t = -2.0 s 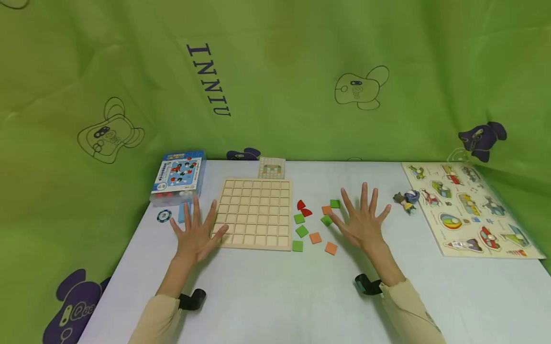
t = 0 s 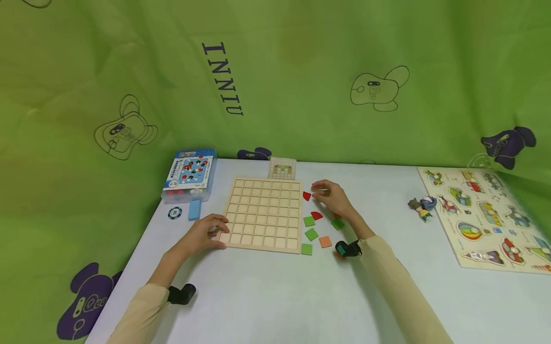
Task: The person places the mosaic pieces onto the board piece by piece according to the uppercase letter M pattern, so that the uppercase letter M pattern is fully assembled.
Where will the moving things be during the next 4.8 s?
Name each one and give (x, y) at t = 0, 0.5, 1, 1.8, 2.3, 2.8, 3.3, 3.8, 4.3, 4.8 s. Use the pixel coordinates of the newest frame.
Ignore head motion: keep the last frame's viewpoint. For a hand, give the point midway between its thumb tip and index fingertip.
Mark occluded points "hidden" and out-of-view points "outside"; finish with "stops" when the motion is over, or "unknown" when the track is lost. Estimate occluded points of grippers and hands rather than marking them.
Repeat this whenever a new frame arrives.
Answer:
red quarter-circle tile: (307, 196) (306, 196) (307, 199) (278, 199) (250, 201) (244, 200) stops
right hand: (312, 191) (307, 195) (309, 197) (280, 199) (250, 200) (245, 199) (244, 196) (249, 196) (301, 199) (354, 206)

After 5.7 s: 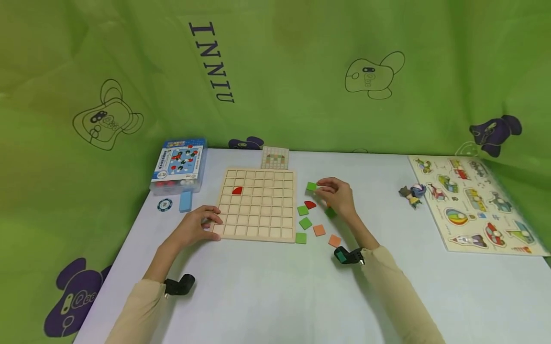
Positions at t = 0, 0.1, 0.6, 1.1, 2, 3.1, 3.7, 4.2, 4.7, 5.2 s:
green square tile: (312, 187) (298, 186) (254, 190) (248, 191) stops
orange square tile: (331, 203) (331, 203) (331, 203) (331, 203) (331, 203) (329, 201) (327, 193) (281, 189) (260, 190) (257, 191)
right hand: (316, 188) (302, 188) (256, 190) (259, 189) (338, 204) (333, 201) (331, 193) (284, 189) (261, 190) (260, 190)

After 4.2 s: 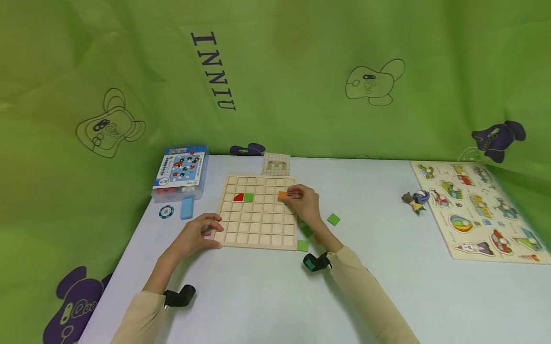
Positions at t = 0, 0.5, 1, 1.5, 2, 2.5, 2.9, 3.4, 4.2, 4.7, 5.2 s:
orange square tile: (282, 195) (261, 196) stops
green square tile: (333, 220) (333, 220) (333, 220) (333, 220) (333, 219) (332, 210) (298, 201) (273, 198) stops
red quarter-circle tile: (312, 211) (312, 211) (312, 211) (312, 211) (312, 211) (312, 211) (312, 211) (312, 211) (312, 211) (317, 200) (286, 199)
right hand: (285, 195) (262, 195) (261, 196) (331, 212) (340, 221) (337, 213) (302, 201) (275, 197) (317, 212) (317, 202) (287, 199)

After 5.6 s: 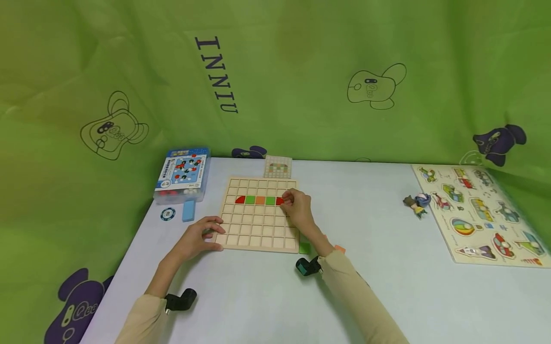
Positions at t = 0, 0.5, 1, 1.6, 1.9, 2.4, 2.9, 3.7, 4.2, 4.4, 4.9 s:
green square tile: (306, 220) (306, 220) (306, 220) (306, 221) (308, 215) (286, 207) (249, 208) (238, 209) stops
orange square tile: (340, 249) (340, 249) (340, 249) (340, 249) (340, 249) (340, 249) (340, 249) (340, 249) (340, 249) (340, 250) (308, 230)
right hand: (281, 202) (308, 213) (331, 234) (310, 222) (311, 215) (288, 208) (251, 209) (252, 209) (334, 250) (341, 253) (309, 232)

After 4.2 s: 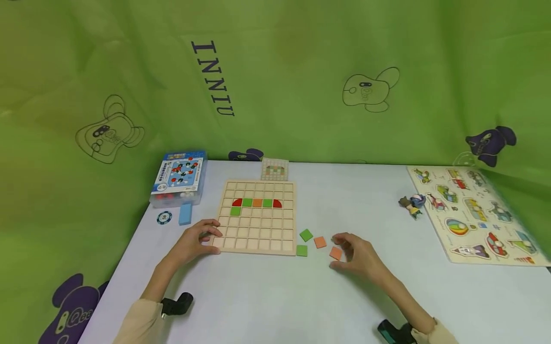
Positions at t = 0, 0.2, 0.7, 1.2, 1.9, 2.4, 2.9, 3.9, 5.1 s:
orange square tile: (336, 253) (337, 251) (305, 232) (240, 221) (232, 221) stops
green square tile: (306, 235) (306, 235) (306, 235) (306, 235) (306, 235) (306, 235) (306, 235) (312, 213) (256, 211)
right hand: (331, 251) (338, 254) (306, 234) (240, 222) (234, 220) (256, 221) (321, 230) (318, 214) (258, 211)

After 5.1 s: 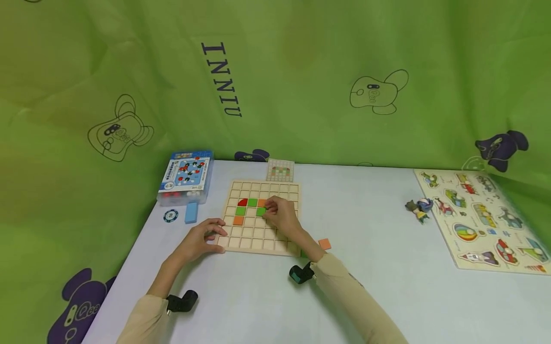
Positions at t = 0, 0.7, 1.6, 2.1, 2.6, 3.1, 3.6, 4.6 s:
green square tile: (304, 254) (304, 254) (307, 256) (309, 240) (293, 216) (283, 213) stops
right hand: (263, 211) (331, 236) (310, 259) (312, 243) (296, 218) (286, 212) (288, 212) (327, 244)

